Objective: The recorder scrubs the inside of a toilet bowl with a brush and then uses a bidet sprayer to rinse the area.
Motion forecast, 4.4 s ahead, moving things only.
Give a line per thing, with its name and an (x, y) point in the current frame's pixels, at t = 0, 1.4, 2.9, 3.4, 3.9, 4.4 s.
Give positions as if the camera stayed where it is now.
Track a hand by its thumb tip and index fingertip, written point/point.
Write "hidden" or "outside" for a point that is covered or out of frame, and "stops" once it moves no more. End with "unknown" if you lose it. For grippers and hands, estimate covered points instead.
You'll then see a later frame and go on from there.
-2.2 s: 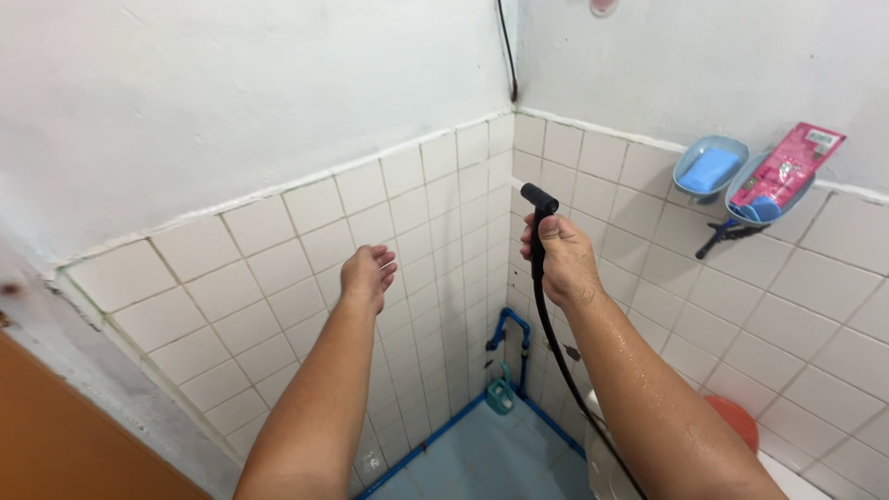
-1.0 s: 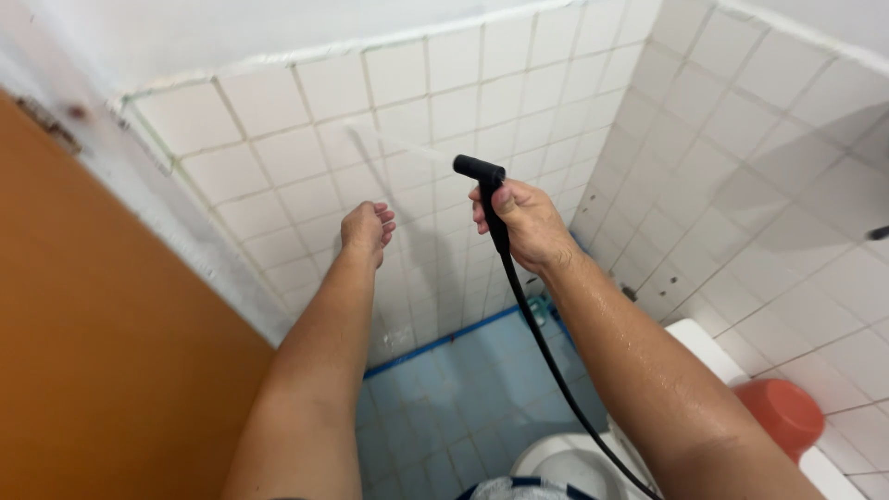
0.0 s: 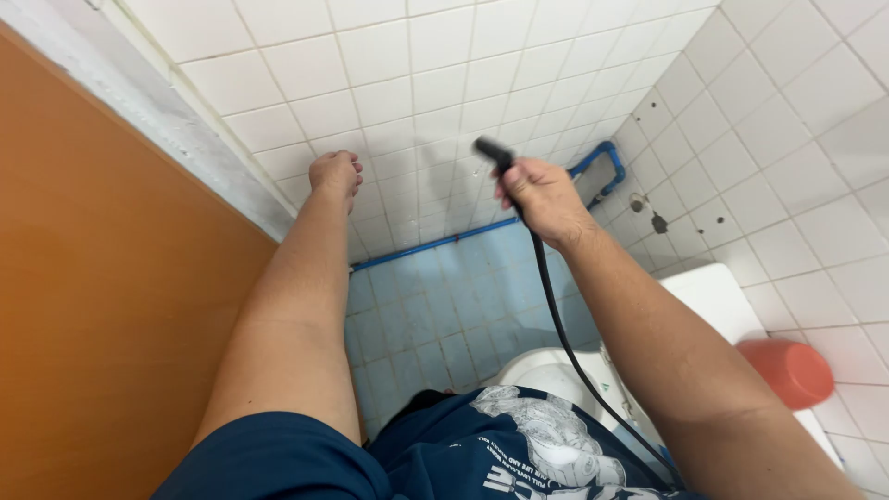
black bidet sprayer: (501, 161) (498, 181) (408, 193) (481, 174) (482, 160) (521, 136)
left hand: (350, 156)/(357, 158) (370, 166)/(390, 175) (341, 162)/(354, 175) (417, 139)/(425, 155) (446, 106)/(452, 125) (438, 126)/(442, 143)
right hand: (505, 167)/(493, 178) (504, 183)/(496, 197) (411, 198)/(413, 213) (482, 179)/(480, 194) (488, 160)/(484, 176) (519, 142)/(517, 157)

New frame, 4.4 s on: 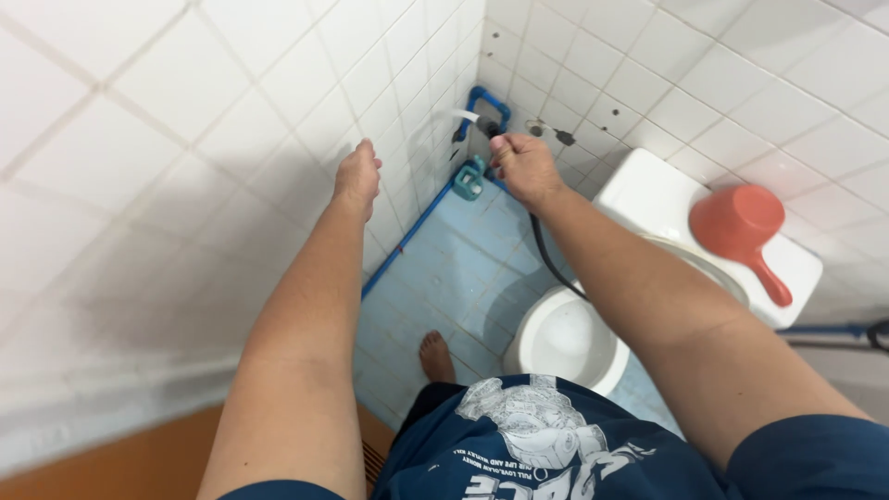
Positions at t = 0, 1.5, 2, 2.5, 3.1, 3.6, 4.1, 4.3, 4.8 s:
black bidet sprayer: (490, 131) (557, 70) outside outside outside outside outside outside (557, 23)
left hand: (367, 141)/(377, 154) (481, 52)/(488, 69) outside outside outside outside outside outside (507, 53)/(514, 39)
right hand: (491, 141)/(492, 159) (557, 83)/(552, 110) outside outside outside outside outside outside (559, 22)/(559, 59)

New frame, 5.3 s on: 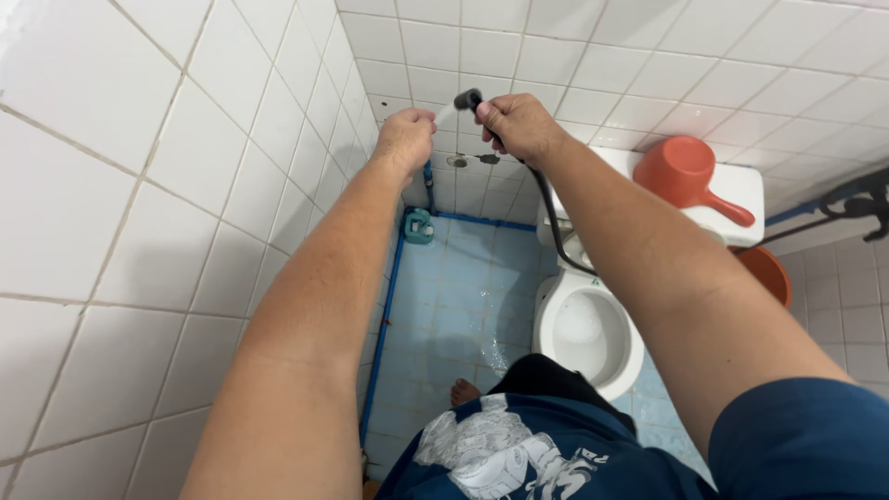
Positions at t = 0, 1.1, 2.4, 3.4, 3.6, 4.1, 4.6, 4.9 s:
black bidet sprayer: (472, 101) (432, 157) (507, 142) (594, 117) (634, 87) outside outside outside
left hand: (428, 126)/(432, 119) (392, 154)/(399, 158) (459, 136)/(469, 141) (555, 94)/(561, 97) (559, 88)/(568, 85) outside outside outside
right hand: (477, 105)/(476, 128) (433, 160)/(442, 171) (509, 146)/(512, 163) (597, 120)/(599, 137) (633, 98)/(627, 106) (819, 24)/(813, 8) outside outside

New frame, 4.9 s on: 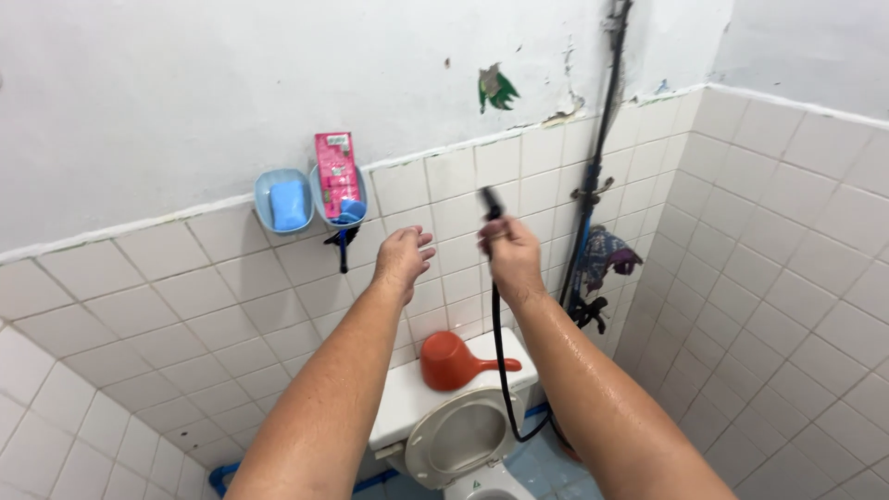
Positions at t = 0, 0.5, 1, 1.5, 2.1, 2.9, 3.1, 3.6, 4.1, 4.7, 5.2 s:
black bidet sprayer: (493, 210) (550, 216) (518, 266) (499, 325) (462, 406) (488, 368) (483, 369) (485, 378) (448, 412) (505, 396) (518, 444)
red plastic water dipper: (449, 361) (449, 361) (449, 361) (449, 361) (468, 383) (448, 401) (449, 403) (443, 417) (393, 447) (402, 466) (440, 455)
left hand: (412, 232)/(421, 229) (461, 226)/(470, 226) (477, 282)/(484, 285) (472, 361)/(465, 365) (467, 381)/(432, 353) (452, 399)/(413, 372) (453, 400)/(415, 373) (447, 410)/(405, 384) (400, 437)/(355, 421) (406, 454)/(356, 446) (448, 451)/(401, 435)
right hand: (491, 220)/(482, 224) (543, 225)/(532, 233) (524, 267)/(517, 279) (501, 332)/(499, 348) (468, 406)/(466, 415) (486, 375)/(491, 378) (483, 374)/(487, 377) (483, 384)/(485, 390) (451, 415)/(452, 430) (498, 404)/(501, 410) (517, 453)/(514, 468)

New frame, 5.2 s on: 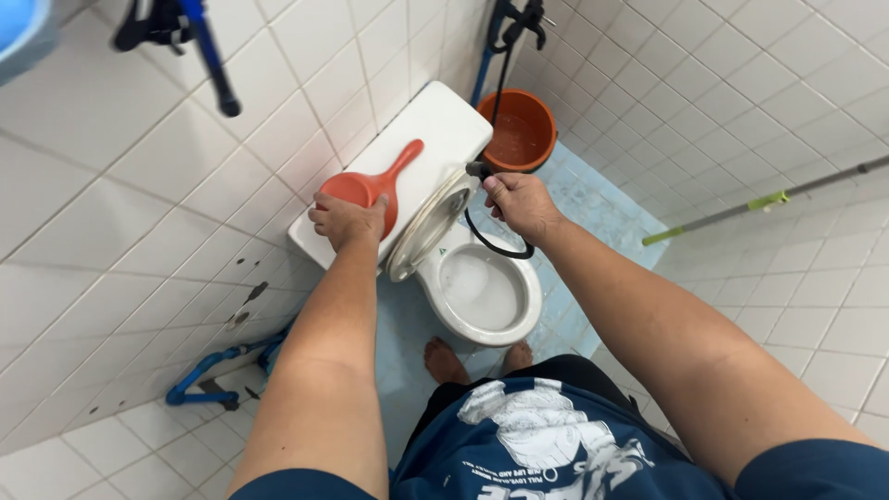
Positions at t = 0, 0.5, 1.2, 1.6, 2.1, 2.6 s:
black bidet sprayer: (482, 172) (497, 209) (562, 266) (567, 273) (593, 249) (560, 288)
red plastic water dipper: (361, 203) (364, 232) stops
white toilet seat ring: (435, 226) (459, 226) (542, 255) (535, 271) (543, 279) (545, 270)
white toilet lid: (426, 218) (450, 216) (512, 249) (517, 257) stops
left hand: (387, 201)/(313, 198) (450, 248)/(437, 233) (534, 296)/(491, 258) (516, 292)/(507, 274) (525, 302)/(511, 278) (534, 297)/(501, 266)
right hand: (484, 183)/(479, 200) (503, 215)/(503, 239) (571, 270)/(573, 287) (578, 279)/(572, 289) (602, 253)/(593, 268) (572, 294)/(573, 314)

